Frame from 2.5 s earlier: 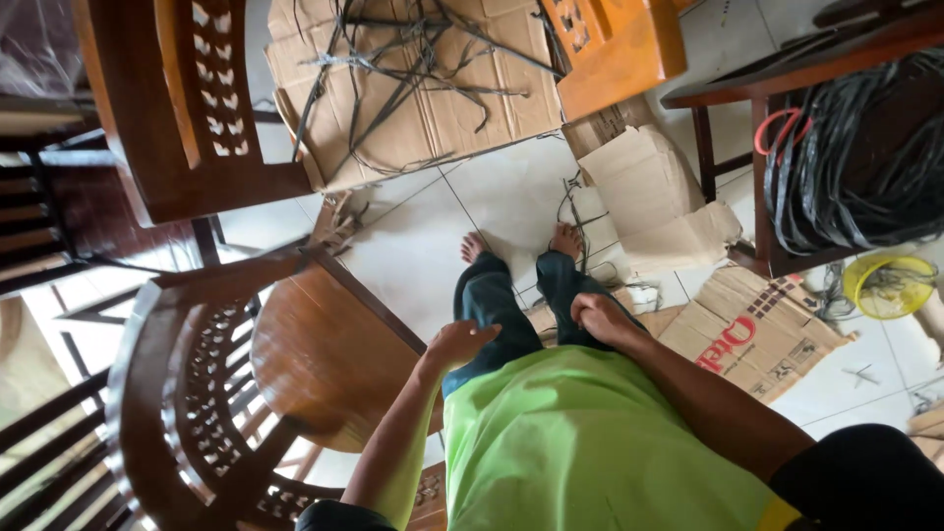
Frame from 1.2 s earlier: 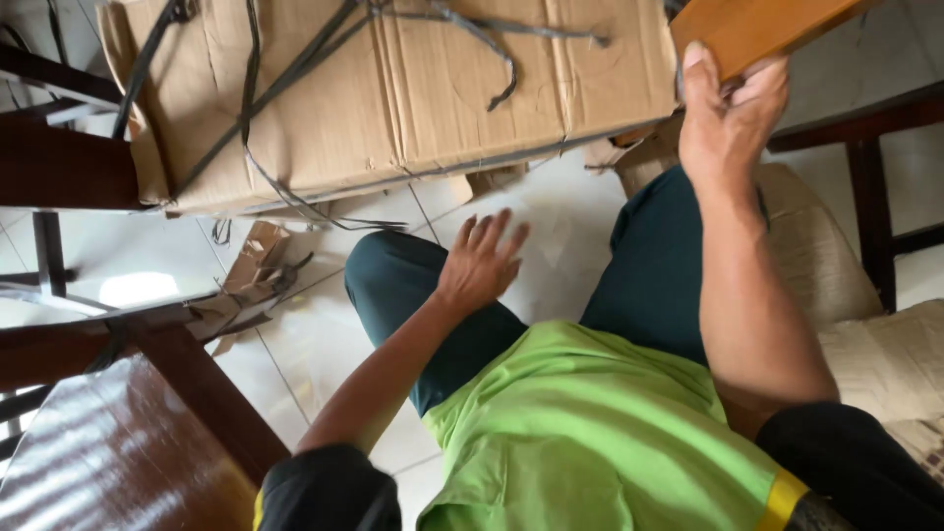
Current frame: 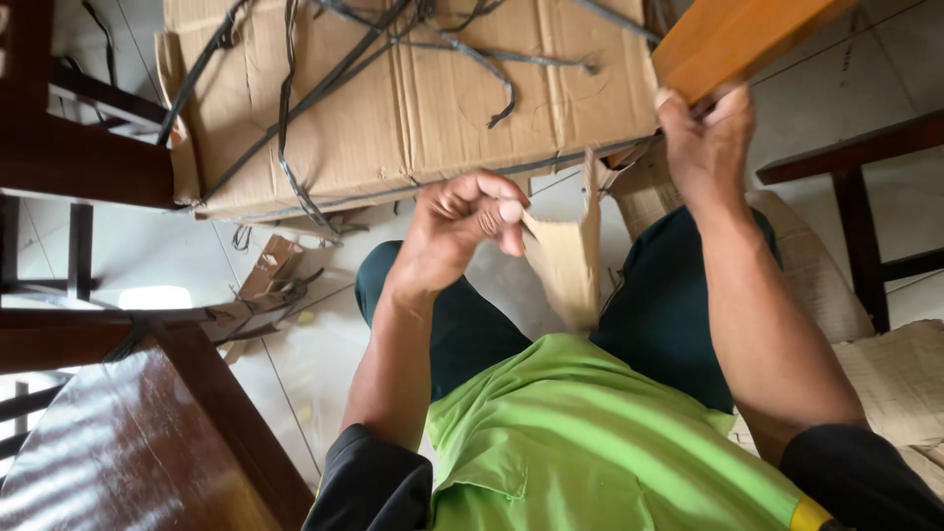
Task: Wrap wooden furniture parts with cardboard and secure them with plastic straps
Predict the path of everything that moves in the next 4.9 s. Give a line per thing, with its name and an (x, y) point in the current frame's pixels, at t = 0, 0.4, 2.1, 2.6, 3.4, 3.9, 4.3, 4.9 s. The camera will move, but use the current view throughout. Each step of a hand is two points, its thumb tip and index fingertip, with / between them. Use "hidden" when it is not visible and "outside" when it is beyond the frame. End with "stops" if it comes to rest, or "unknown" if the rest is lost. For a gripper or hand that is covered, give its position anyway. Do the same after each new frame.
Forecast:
long folded cardboard strip: (569, 263) (666, 185) hidden hidden outside outside outside outside
grey plastic strap: hidden hidden hidden (402, 216) (678, 221) (709, 216) (622, 224) (698, 162)
left hand: (520, 208)/(522, 210) (651, 128)/(650, 124) (423, 198)/(421, 201) (406, 246)/(412, 241) (731, 146)/(779, 145) (819, 51)/outside (777, 50)/(782, 19) outside
right hand: (667, 95)/(694, 100) (601, 233)/(713, 130) unknown

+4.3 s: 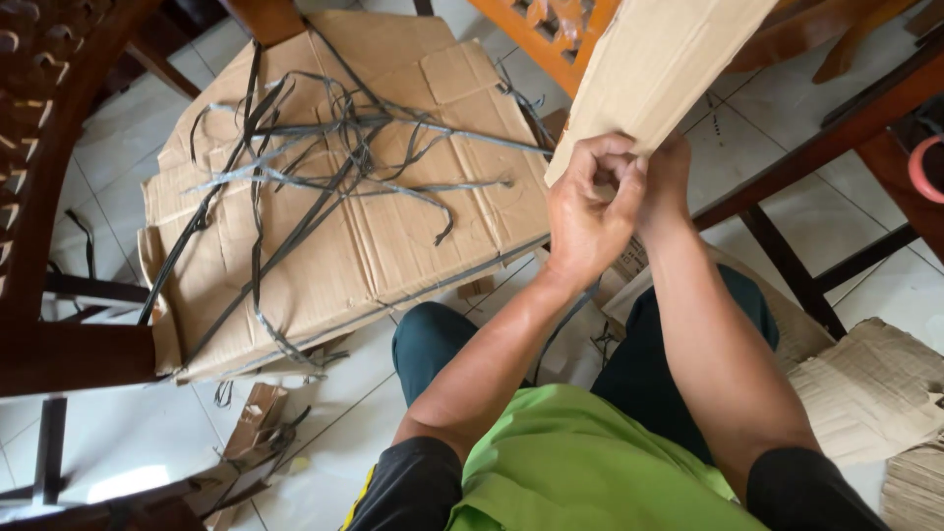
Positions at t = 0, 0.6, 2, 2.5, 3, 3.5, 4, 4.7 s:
grey plastic strap: (578, 307) (623, 242) (604, 165) (604, 168) (609, 165) (613, 169) (624, 179) (605, 169)
left hand: (638, 163)/(632, 144) (569, 119)/(574, 124) (636, 222)/(643, 235) (665, 212)/(677, 206) (634, 183)/(655, 193) (640, 172)/(654, 173) (643, 191)/(648, 196) (623, 179)/(635, 193)
right hand: (645, 125)/(626, 124) (653, 102)/(633, 110) (618, 142)/(642, 143) (628, 176)/(661, 166) (662, 176)/(666, 150) (650, 201)/(640, 202) (679, 205)/(668, 215) (663, 190)/(638, 164)

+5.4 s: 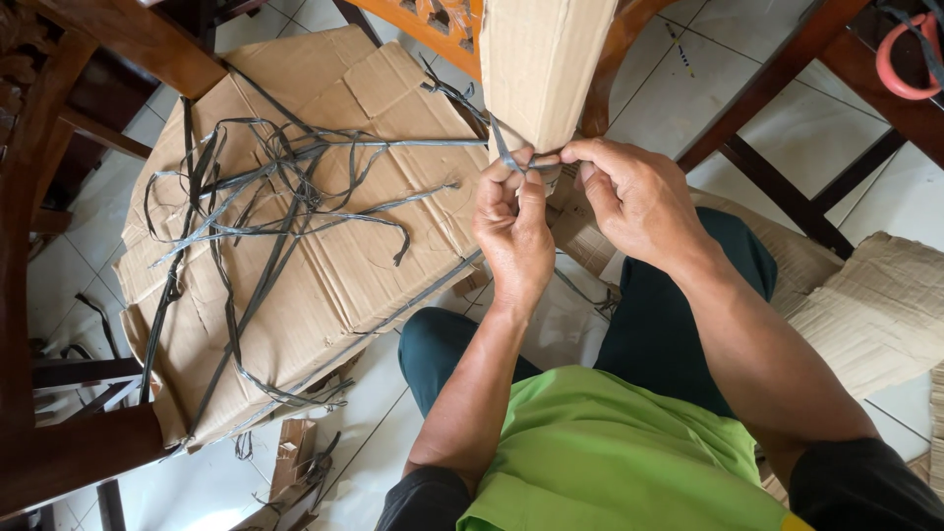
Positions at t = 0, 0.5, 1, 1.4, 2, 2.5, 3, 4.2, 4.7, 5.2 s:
grey plastic strap: (516, 162) (533, 159) (553, 158) (535, 150) (557, 152) (547, 153) (539, 151) (547, 149) stops
left hand: (533, 170)/(530, 147) (549, 170)/(552, 156) (571, 167)/(561, 164) (507, 171)/(504, 175) (574, 182)/(582, 187) (583, 185)/(591, 191) (532, 160)/(537, 171) (563, 165)/(565, 168) (566, 167)/(561, 159) (554, 163)/(553, 165)
right hand: (591, 164)/(563, 157) (561, 166)/(552, 155) (599, 131)/(588, 145) (605, 85)/(613, 91) (586, 187)/(585, 191) (611, 145)/(617, 112) (578, 141)/(581, 154) (540, 243)/(562, 206) (566, 242)/(549, 231) (607, 191)/(600, 193)

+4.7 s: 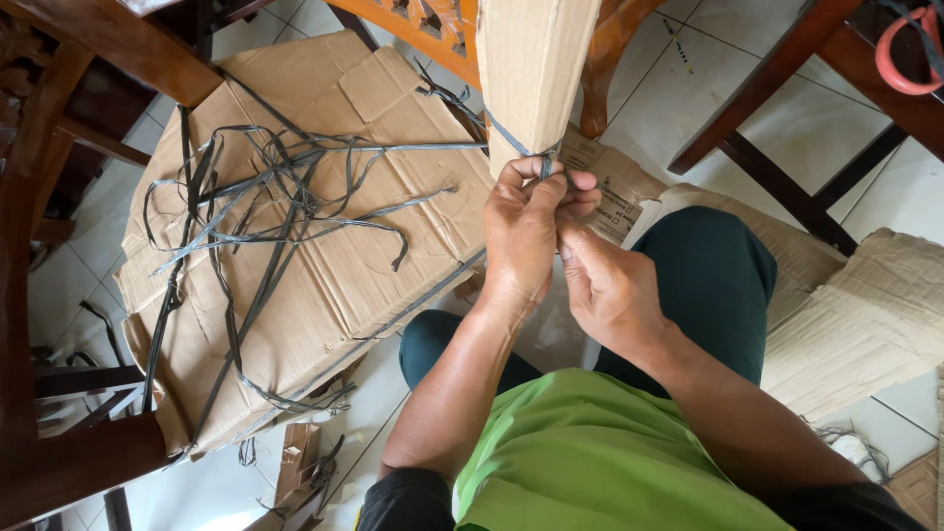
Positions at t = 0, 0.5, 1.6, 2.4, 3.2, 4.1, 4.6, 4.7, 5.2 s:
right hand: (565, 249)/(548, 238) (604, 199)/(598, 200) (561, 165)/(557, 162) (564, 155)/(582, 124) (565, 160)/(587, 108) (562, 160)/(566, 146) (558, 162)/(557, 150) (560, 155)/(555, 153) (562, 166)/(565, 155)

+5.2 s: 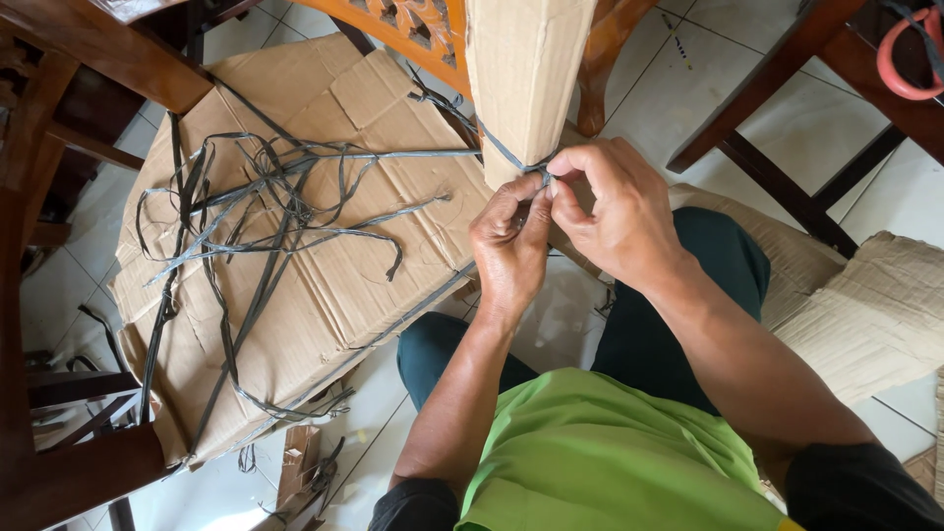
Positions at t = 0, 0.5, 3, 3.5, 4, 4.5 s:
grey plastic strap: (537, 170) (534, 166) hidden hidden (562, 160) (562, 160)
left hand: (552, 190)/(552, 180) (552, 187)/(553, 177) (385, 440)/(376, 431) (372, 379)/(365, 370) (405, 272)/(367, 256) (431, 280)/(400, 263)

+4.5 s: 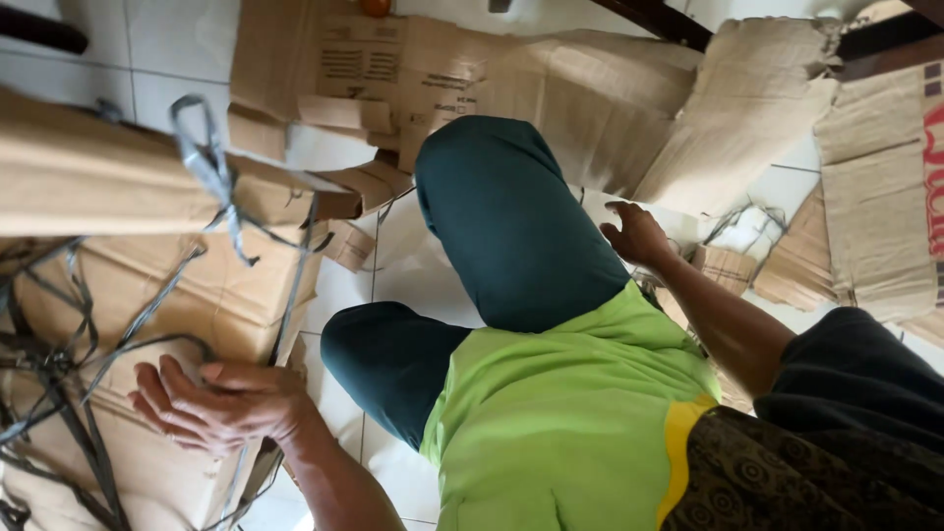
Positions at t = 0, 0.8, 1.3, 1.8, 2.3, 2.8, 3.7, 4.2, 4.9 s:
grey plastic strap: (723, 224) (723, 224) (714, 237) (686, 247) (618, 125) (410, 243) (448, 190) (407, 275) (427, 217)
crumpled white scrap: (749, 230) (749, 230) (749, 230) (679, 264) (663, 246) (625, 203) (593, 210) (593, 210) hidden
creased plain cardboard sheet: (671, 118) (671, 118) (654, 143) (694, 153) (681, 163) (667, 173) stops
left hand: (202, 371)/(167, 358) (208, 366)/(187, 344) (203, 366)/(187, 343) (195, 370)/(179, 354) (421, 307)/(408, 270) (440, 271)/(469, 284) (489, 285)/(490, 273) (381, 256)/(406, 236) (402, 284)/(403, 293)
right hand: (603, 222)/(608, 202) (630, 269)/(638, 257) (639, 243)/(638, 237) (731, 235)/(719, 238) (688, 127)/(666, 109) (435, 219)/(410, 176) (464, 224)/(458, 236) (457, 286)/(459, 282) (463, 116)/(455, 137)

